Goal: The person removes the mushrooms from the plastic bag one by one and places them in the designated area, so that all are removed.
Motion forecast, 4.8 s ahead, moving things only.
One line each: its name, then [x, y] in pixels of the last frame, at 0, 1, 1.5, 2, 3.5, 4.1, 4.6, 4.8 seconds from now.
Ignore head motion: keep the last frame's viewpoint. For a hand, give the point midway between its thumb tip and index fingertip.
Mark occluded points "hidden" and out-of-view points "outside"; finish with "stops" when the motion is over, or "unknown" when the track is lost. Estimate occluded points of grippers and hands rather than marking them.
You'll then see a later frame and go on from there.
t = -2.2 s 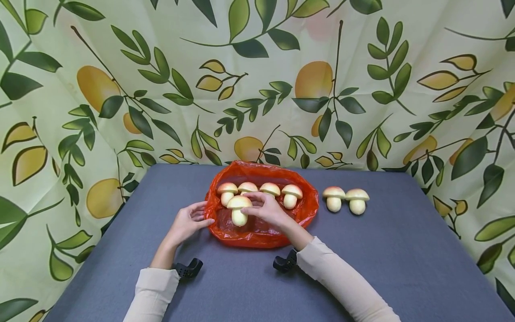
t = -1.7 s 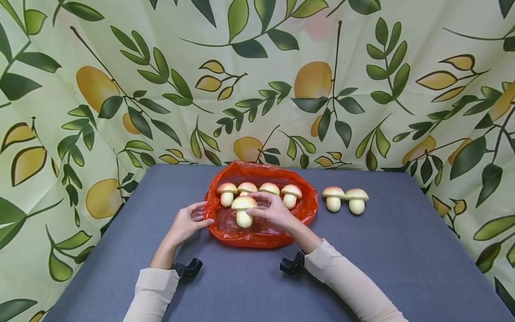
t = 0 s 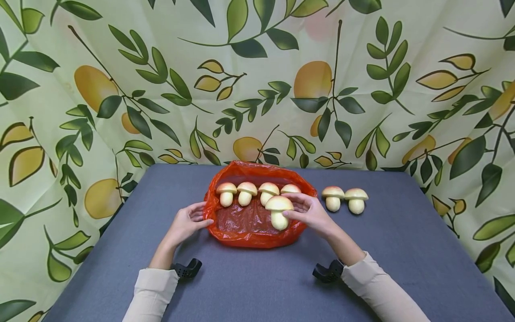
toy mushroom with cream stem and reddish cap: [279, 211] [299, 210] [305, 208] [312, 207] [337, 206] [353, 203] [363, 200] [366, 198]
right hand: [285, 206] [306, 204] [311, 204] [318, 203] [345, 202] [363, 200] [375, 197] [378, 195]

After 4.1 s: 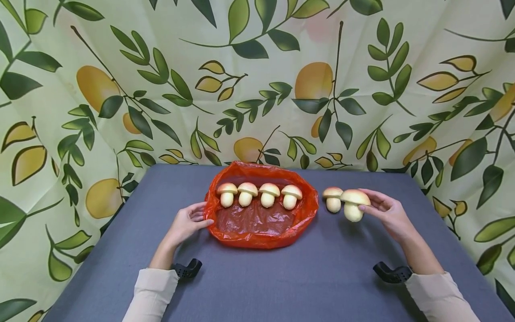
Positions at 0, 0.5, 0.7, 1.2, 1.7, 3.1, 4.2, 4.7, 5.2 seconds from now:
toy mushroom with cream stem and reddish cap: [354, 204] [364, 201] [367, 199] [373, 197] [378, 197] hidden [380, 203] stops
right hand: [363, 201] [375, 198] [379, 196] [384, 195] [389, 194] unknown

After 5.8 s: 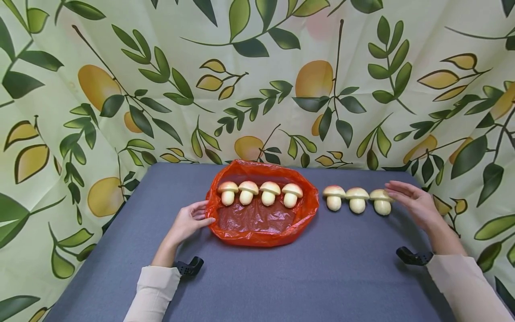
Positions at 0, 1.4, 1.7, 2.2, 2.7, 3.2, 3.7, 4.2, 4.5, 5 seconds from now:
toy mushroom with cream stem and reddish cap: [291, 195] [291, 195] [291, 195] [291, 195] [291, 195] [291, 195] [290, 195] [278, 204] stops
right hand: [395, 190] [340, 203] [329, 204] [308, 201] [300, 199] [297, 194] [295, 194] [290, 203] [288, 201] [283, 203]

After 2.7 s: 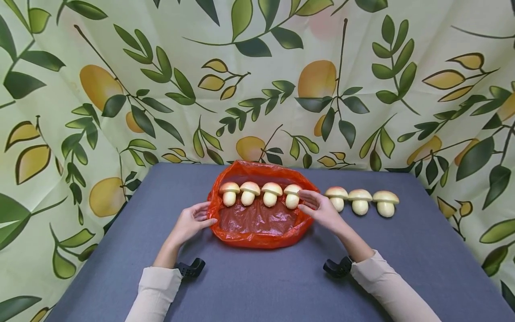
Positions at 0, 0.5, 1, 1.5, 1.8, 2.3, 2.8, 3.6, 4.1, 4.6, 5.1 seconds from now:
toy mushroom with cream stem and reddish cap: [293, 196] [293, 196] [292, 196] [280, 205] [281, 206] [278, 207] [279, 207] [279, 206] [279, 206] [283, 206] [289, 207]
right hand: [302, 200] [299, 195] [297, 195] [292, 205] [290, 202] [285, 204] [283, 204] [284, 202] [284, 200] [290, 201] [296, 203]

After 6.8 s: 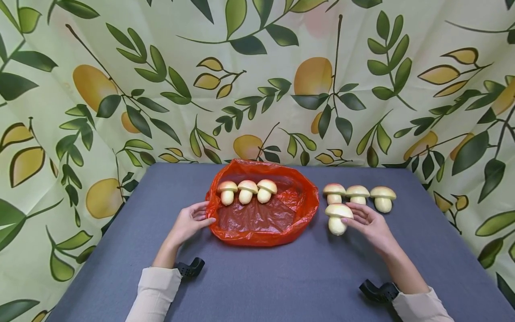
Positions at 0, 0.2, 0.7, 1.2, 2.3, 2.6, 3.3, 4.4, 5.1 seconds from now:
toy mushroom with cream stem and reddish cap: [338, 218] [341, 221] [341, 220] [340, 219] [337, 218] [338, 218] [342, 219] [342, 219] [355, 225]
right hand: [348, 212] [351, 216] [349, 216] [348, 213] [350, 213] [351, 215] [346, 209] [305, 215] [366, 214]

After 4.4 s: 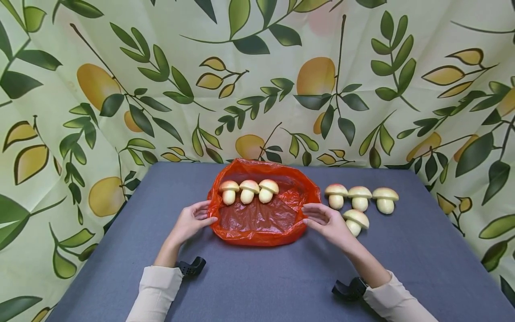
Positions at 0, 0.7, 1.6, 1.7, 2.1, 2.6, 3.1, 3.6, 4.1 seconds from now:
toy mushroom with cream stem and reddish cap: [355, 222] [357, 226] [345, 221] stops
right hand: [307, 216] [368, 215] [352, 217] [350, 216] [349, 215] [354, 211] [345, 204] [316, 200] [299, 198]

